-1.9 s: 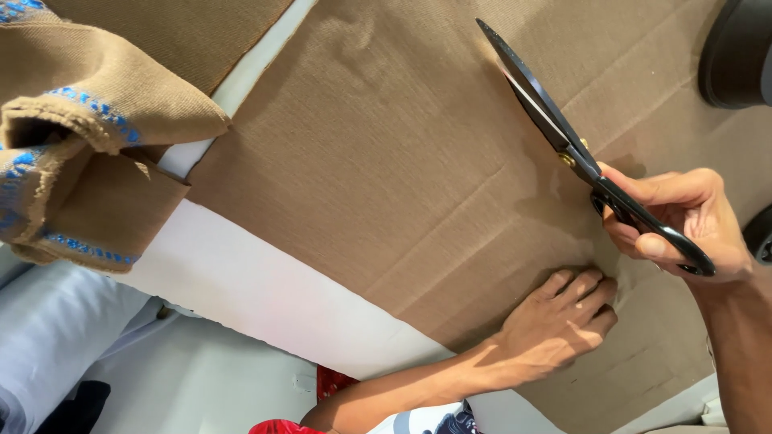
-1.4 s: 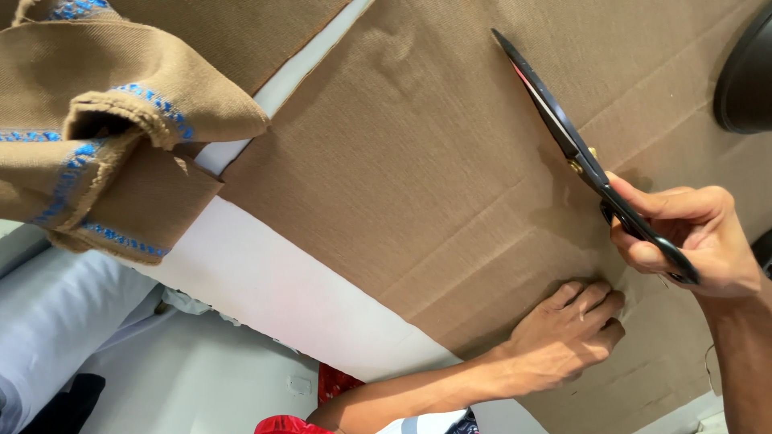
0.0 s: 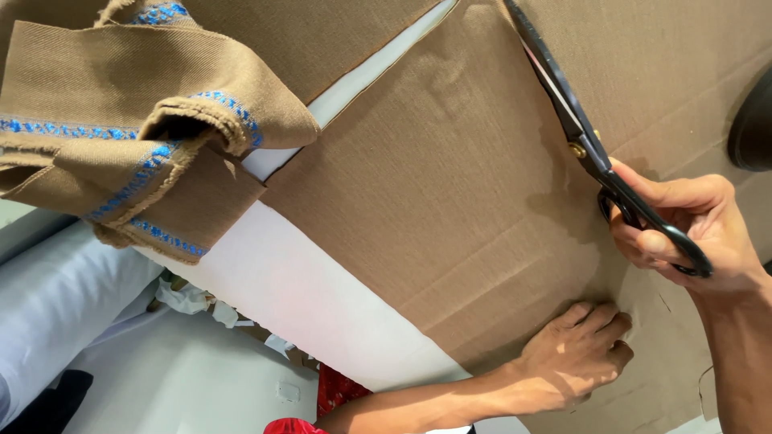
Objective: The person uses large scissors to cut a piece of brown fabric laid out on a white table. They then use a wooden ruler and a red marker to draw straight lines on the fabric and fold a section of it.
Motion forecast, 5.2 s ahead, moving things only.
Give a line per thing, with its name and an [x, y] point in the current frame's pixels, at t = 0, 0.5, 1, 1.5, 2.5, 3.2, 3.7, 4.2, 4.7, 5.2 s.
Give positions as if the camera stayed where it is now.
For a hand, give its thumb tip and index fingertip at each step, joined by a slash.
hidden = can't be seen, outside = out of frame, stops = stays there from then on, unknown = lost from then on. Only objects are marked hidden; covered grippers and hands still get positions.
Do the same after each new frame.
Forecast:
large black scissors: [591, 154] [586, 142] [586, 137] [647, 224] outside outside outside stops
brown fabric trouser panel: [440, 199] [444, 200] [445, 204] [449, 196] [572, 333] stops
left hand: [592, 359]/[605, 355] [588, 358]/[602, 355] [582, 358]/[597, 358] [606, 357]/[609, 359] outside outside [402, 352]/[402, 357] [440, 357]/[457, 371] outside outside
right hand: [642, 246]/[616, 166] [633, 232]/[612, 154] [632, 228]/[611, 148] [684, 346]/[669, 241] outside outside outside outside outside outside

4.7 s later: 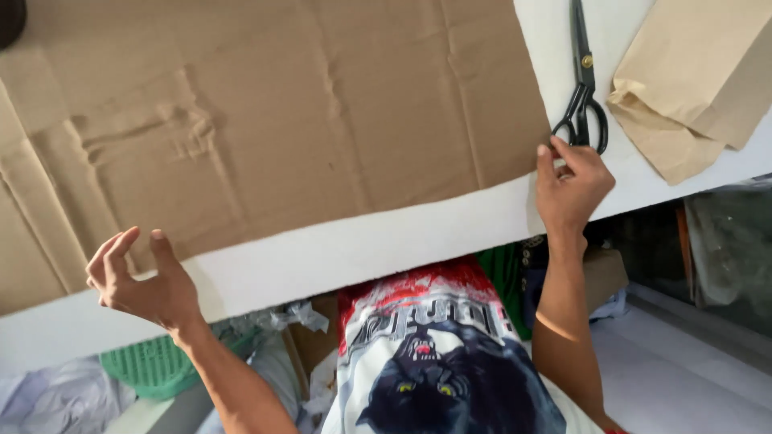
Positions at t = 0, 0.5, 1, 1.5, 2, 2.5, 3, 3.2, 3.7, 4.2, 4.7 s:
brown fabric trouser panel: [277, 133] [277, 133] [288, 134] [293, 130] [300, 118] stops
wooden ruler: hidden hidden hidden hidden hidden hidden hidden [512, 59] [336, 163] [360, 165] [408, 157]
crumpled beige paper: [690, 84] [690, 84] [690, 84] [690, 84] [690, 84] [690, 84] [690, 84] [690, 84] [690, 84] [690, 84] [705, 36]
left hand: [154, 236]/[138, 231] [176, 199]/[166, 191] [124, 201]/[80, 199] [132, 203]/[91, 199] [241, 156]/[217, 147] [264, 233]/[254, 227] [289, 226]/[279, 218] [349, 175]/[330, 144] [343, 165]/[334, 131] [360, 183]/[367, 153] [425, 177]/[418, 149]
right hand: [544, 145]/[553, 137] [571, 125]/[574, 124] [478, 130]/[495, 109] [490, 137]/[506, 113] [579, 102]/[593, 96] outside [486, 40]/[493, 34] [478, 130]/[484, 120] [493, 231]/[474, 222] [628, 181]/[663, 165] [729, 80]/[743, 81]

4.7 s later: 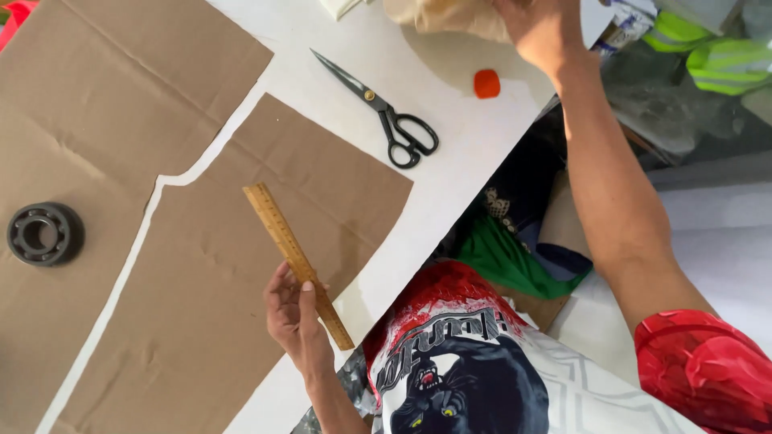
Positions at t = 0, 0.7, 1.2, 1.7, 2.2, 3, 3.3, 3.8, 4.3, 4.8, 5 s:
wooden ruler: [298, 265] [336, 228] [330, 205] [330, 205] [330, 205] [339, 211] [345, 214] [356, 210] stops
red tailor's chalk marker: [486, 83] hidden hidden hidden [491, 149] [361, 305] [348, 317] [358, 317] stops
crumpled beige paper: [449, 14] [456, 82] [456, 82] [456, 82] [456, 82] hidden hidden hidden hidden hidden hidden
left hand: [305, 283]/[288, 265] [338, 225]/[323, 203] [306, 212]/[301, 203] [303, 209]/[300, 196] [291, 220]/[289, 207] [312, 224]/[314, 212] [339, 240]/[340, 214] [356, 236]/[355, 198] [352, 229]/[352, 199] stops
right hand: [477, 42]/[484, 39] [492, 125]/[502, 113] [478, 102]/[496, 100] [480, 102]/[487, 98] [488, 150]/[490, 149] [346, 298]/[352, 304] [329, 311]/[346, 315] [337, 302]/[353, 315] stops

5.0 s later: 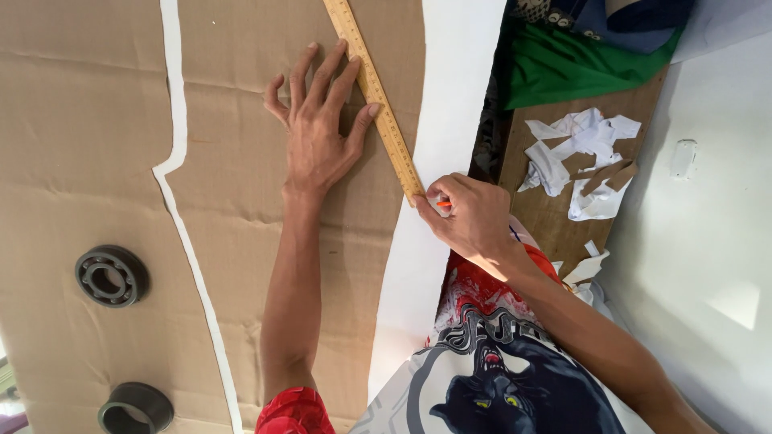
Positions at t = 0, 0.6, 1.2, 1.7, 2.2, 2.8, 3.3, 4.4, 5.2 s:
brown fabric trouser panel: [265, 235] [265, 235] [320, 251] [311, 253] [313, 248] [323, 237] [322, 239] [270, 198] [292, 258]
wooden ruler: [373, 90] [377, 93] [375, 92] [378, 97] [384, 101] [378, 90] [382, 95] [392, 110] [372, 119]
red tailor's chalk marker: [444, 204] [454, 44] [431, 61] [426, 82] [410, 81] [374, 4] outside [464, 191] [490, 191]
left hand: [377, 101]/[360, 63] [362, 118]/[375, 19] [366, 112]/[386, 8] [339, 88]/[396, 14] [364, 101]/[372, 84] [364, 119]/[346, 95] [365, 120]/[350, 85] [353, 111]/[351, 34] [361, 168]/[337, 156]
right hand: [412, 196]/[432, 200] [399, 51]/[444, 49] [380, 71]/[404, 66] [400, 60]/[399, 62] [367, 98]/[379, 107] [379, 5]/outside outside/[397, 21] [437, 184]/[440, 190] [449, 193]/[466, 181]

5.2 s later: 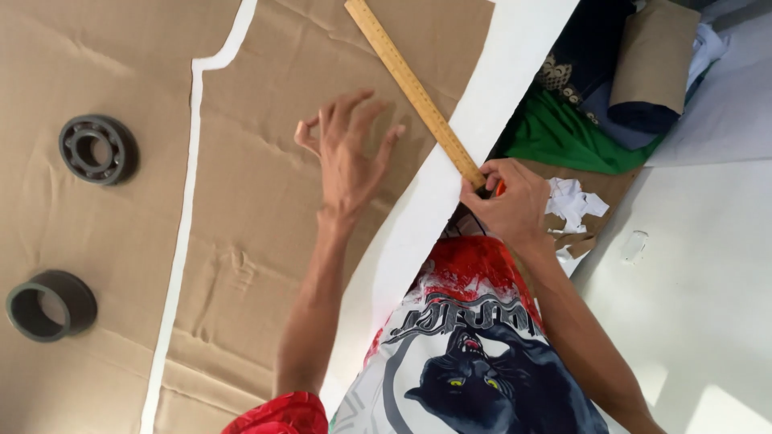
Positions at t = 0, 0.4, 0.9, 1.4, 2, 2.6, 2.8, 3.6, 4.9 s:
brown fabric trouser panel: [289, 193] [289, 193] [289, 193] [289, 193] [295, 196] [291, 205] [293, 203] [291, 212] [283, 226]
wooden ruler: [416, 94] [403, 98] [399, 99] [401, 97] [402, 99] [405, 101] [405, 100] [453, 132] [458, 138]
red tailor's chalk marker: [499, 188] [521, 165] [525, 154] [528, 152] [513, 15] [516, 8] [519, 17] hidden [455, 102]
left hand: [402, 123]/[385, 104] [446, 131]/[423, 119] [450, 126]/[425, 111] [452, 123]/[428, 109] [441, 134]/[414, 75] [433, 131]/[416, 65] [430, 131]/[419, 63] [411, 136]/[440, 109] [416, 151]/[433, 128]
right hand: [463, 179]/[482, 172] [480, 164]/[495, 152] [483, 164]/[497, 147] [484, 167]/[501, 149] [476, 17]/[487, 17] [464, 19]/[480, 15] [468, 2]/[487, 18] [420, 70]/[454, 69] [460, 108]/[454, 98]

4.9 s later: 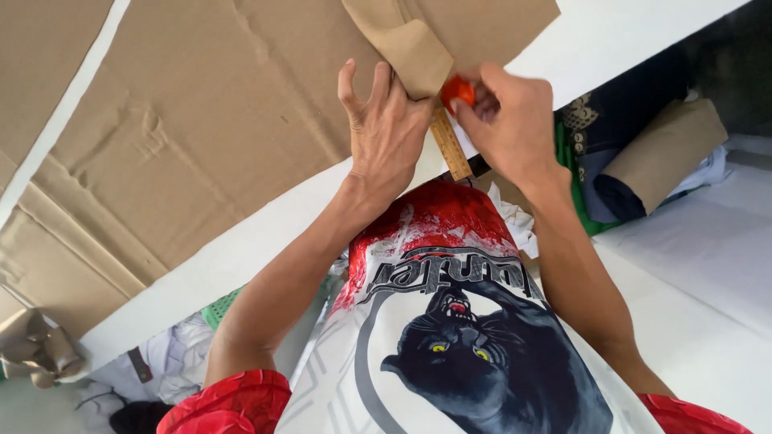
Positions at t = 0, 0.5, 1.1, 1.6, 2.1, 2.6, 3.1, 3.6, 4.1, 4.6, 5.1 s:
brown fabric trouser panel: [229, 108] [247, 106] [238, 103] stops
wooden ruler: [443, 130] [430, 113] [441, 114] [479, 121] outside outside outside outside outside outside outside
red tailor's chalk marker: [457, 93] [474, 170] [491, 180] [505, 190] [548, 190] [433, 166] hidden hidden hidden hidden hidden
left hand: [396, 118]/[425, 105] [422, 84]/[478, 39] [399, 48]/[353, 13] [350, 38]/[342, 10] [347, 47]/[341, 12] outside outside outside outside outside outside
right hand: [459, 102]/[459, 89] [439, 174]/[467, 148] [463, 154]/[485, 170] [506, 134]/[502, 158] [580, 129]/[563, 157] [419, 101]/[425, 138] [386, 104]/[417, 93] [388, 114]/[410, 103] [394, 109]/[416, 97] [393, 108]/[417, 97] outside

